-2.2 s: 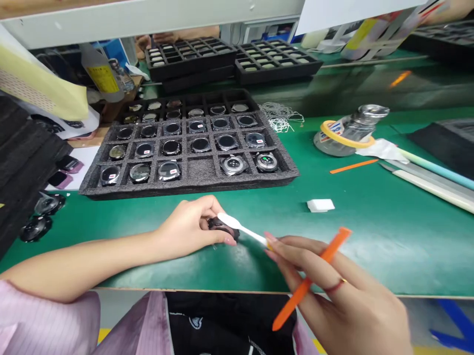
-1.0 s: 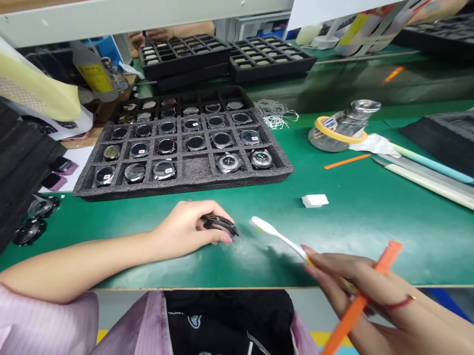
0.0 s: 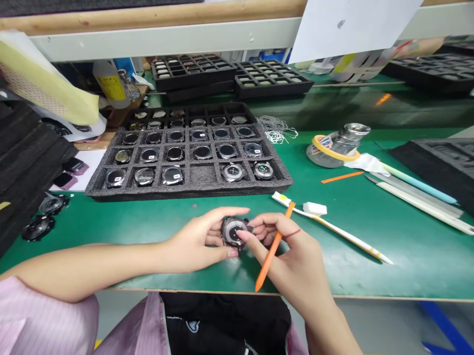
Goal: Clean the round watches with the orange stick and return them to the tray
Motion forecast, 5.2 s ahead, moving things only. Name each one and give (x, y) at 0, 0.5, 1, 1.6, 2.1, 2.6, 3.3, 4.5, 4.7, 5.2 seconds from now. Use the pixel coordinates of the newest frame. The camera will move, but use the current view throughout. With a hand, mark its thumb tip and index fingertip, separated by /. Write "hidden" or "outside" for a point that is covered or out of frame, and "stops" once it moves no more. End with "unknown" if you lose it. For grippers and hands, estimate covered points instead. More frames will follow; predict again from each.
round black smartwatch: (235, 232) (234, 228) (234, 225) (233, 227) (235, 227) (206, 172) (200, 174) stops
round black smartwatch: (173, 176) (173, 176) (173, 176) (173, 176) (173, 176) hidden hidden (227, 227) (232, 227) (226, 234)
long pointed orange stick: (275, 247) (322, 257) (306, 236) (273, 237) (261, 240) (310, 268) (293, 267) (291, 273) (301, 273) (269, 251)
clear protective film: hidden (272, 222) (262, 209) (236, 225) hidden hidden hidden hidden hidden hidden
left hand: (242, 259)/(245, 214) (242, 254)/(239, 217) (243, 252)/(240, 213) (243, 255)/(241, 215) (239, 221)/(243, 214) (208, 171)/(212, 163) (212, 207)/(213, 175) (240, 236)/(228, 223) (246, 231)/(226, 220) (232, 215)/(240, 230)
right hand: (241, 230)/(248, 229) (281, 217)/(286, 220) (266, 205)/(277, 204) (238, 227)/(249, 218) (233, 223)/(241, 222) (278, 224)/(256, 232) (257, 234)/(245, 245) (255, 232)/(244, 242) (260, 235)/(255, 233) (234, 225)/(230, 224)

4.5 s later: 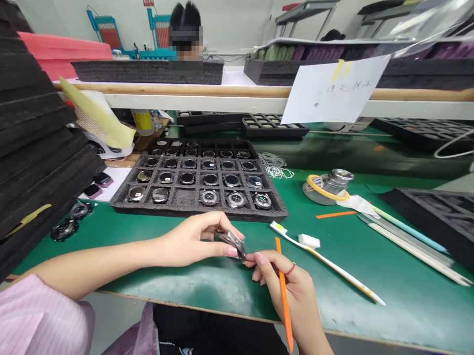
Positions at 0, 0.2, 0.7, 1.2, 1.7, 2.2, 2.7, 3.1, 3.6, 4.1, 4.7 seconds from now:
round black smartwatch: (231, 244) (235, 244) (228, 250) (227, 246) (226, 245) (222, 240) (223, 241) (224, 240) (223, 244) (219, 245) (227, 251)
long pointed orange stick: (284, 294) (292, 293) (266, 270) (262, 258) (274, 284) (293, 268) (295, 266) (297, 267) (264, 274) (248, 269) (253, 273)
clear protective film: hidden hidden hidden hidden (237, 263) (255, 238) (261, 239) (262, 239) (230, 255) hidden hidden
left hand: (242, 252)/(232, 240) (247, 248)/(230, 240) (236, 234)/(242, 250) (229, 227)/(243, 248) (228, 224)/(248, 247) (227, 221)/(242, 244) (230, 223)/(242, 246) (228, 220)/(247, 244) (226, 221)/(247, 250) (231, 225)/(235, 255) (235, 228)/(231, 251)
right hand: (254, 252)/(245, 262) (258, 255)/(254, 254) (237, 245)/(234, 243) (233, 244)/(242, 249) (248, 269)/(257, 274) (261, 239)/(273, 232) (269, 236)/(275, 240) (270, 234)/(275, 237) (236, 249)/(239, 251) (220, 257)/(227, 227) (216, 271)/(230, 233)

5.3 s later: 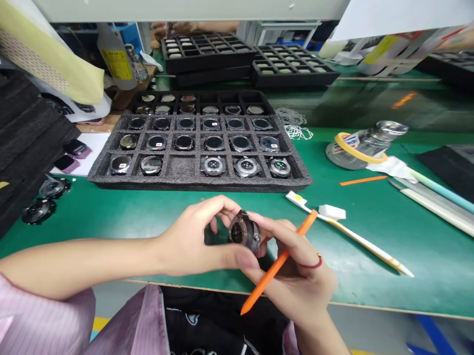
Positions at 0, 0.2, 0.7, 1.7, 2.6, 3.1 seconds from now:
round black smartwatch: (244, 234) (245, 236) (250, 248) (250, 233) (240, 234) (228, 226)
long pointed orange stick: (279, 262) (287, 276) (307, 268) (292, 265) (278, 264) (334, 295)
left hand: (268, 256)/(246, 226) (263, 275)/(252, 221) (249, 263)/(264, 232) (265, 275)/(254, 220) (255, 252)/(253, 220) (238, 236)/(240, 225)
right hand: (233, 251)/(250, 213) (240, 275)/(259, 219) (276, 246)/(268, 245) (244, 247)/(279, 265) (236, 249)/(262, 260) (285, 249)/(268, 239)

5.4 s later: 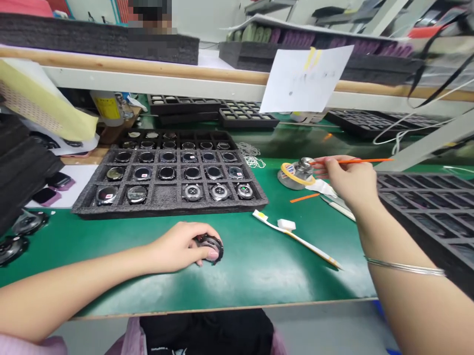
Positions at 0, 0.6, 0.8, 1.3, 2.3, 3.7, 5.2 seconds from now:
long pointed orange stick: (351, 162) (277, 273) (276, 284) (262, 284) (269, 305) (267, 320) (276, 306)
right hand: (322, 152)/(313, 162) (237, 252)/(237, 261) (237, 254)/(238, 263) (237, 259)/(237, 268) (240, 270)/(241, 280) (235, 271)/(237, 282) (239, 275)/(243, 293)

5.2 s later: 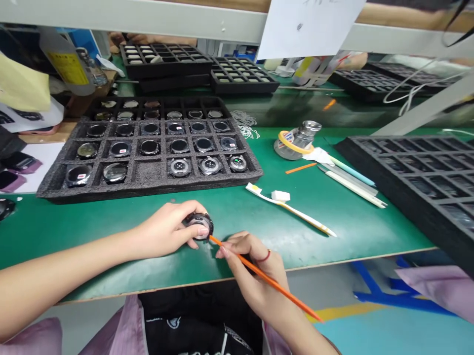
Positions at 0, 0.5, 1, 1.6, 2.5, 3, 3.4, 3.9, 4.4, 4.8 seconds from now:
white and yellow toothbrush: (290, 209) (290, 209) (290, 209) (290, 209) (290, 209) (290, 209) (290, 209) (290, 209) (274, 212) (260, 229)
long pointed orange stick: (264, 277) (267, 268) (254, 257) (257, 260) (241, 284) (234, 289) (238, 285) (293, 247) (299, 245) (298, 268)
left hand: (209, 229)/(206, 227) (209, 236)/(209, 227) (204, 238)/(203, 225) (205, 233)/(201, 222) (206, 215)/(201, 216) (206, 213)/(200, 214) (206, 213)/(200, 214) (208, 227)/(206, 218) (211, 235)/(208, 223) (207, 232)/(206, 222)
right hand: (228, 250)/(231, 267) (228, 239)/(228, 240) (216, 234)/(217, 241) (219, 235)/(222, 244) (219, 243)/(217, 252) (216, 248)/(211, 253) (217, 242)/(214, 249) (260, 209)/(252, 208) (263, 214)/(256, 211) (248, 237)/(245, 238)

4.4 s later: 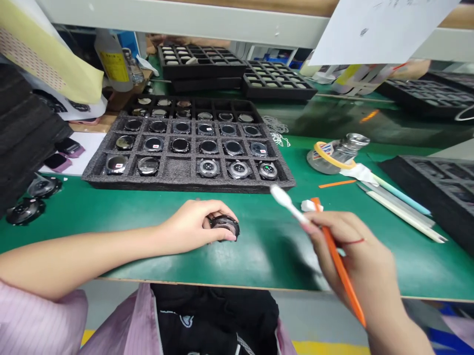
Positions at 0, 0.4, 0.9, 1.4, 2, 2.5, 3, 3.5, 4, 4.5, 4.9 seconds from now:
white and yellow toothbrush: (310, 225) (293, 240) (277, 250) (281, 225) (289, 232) (282, 240) (272, 205) (303, 209) (274, 227) stops
long pointed orange stick: (339, 264) (339, 289) (291, 283) (291, 252) (302, 263) (293, 270) (292, 225) (308, 232) (322, 259) (287, 287) (303, 276)
left hand: (237, 238)/(233, 225) (233, 234)/(231, 224) (231, 218)/(232, 219) (231, 221)/(232, 222) (231, 223)/(238, 228) (230, 228)/(239, 231) (228, 229)/(239, 210) (236, 245)/(236, 230) (232, 241)/(234, 228) (234, 240)/(238, 229) (233, 235)/(238, 227)
right hand: (296, 225)/(288, 221) (279, 246)/(273, 247) (259, 246)/(269, 257) (260, 226)/(276, 232) (268, 226)/(277, 236) (251, 240)/(266, 244) (254, 212)/(266, 212) (274, 201)/(288, 215) (294, 216)/(268, 206) (249, 255)/(254, 262) (251, 241)/(257, 253)

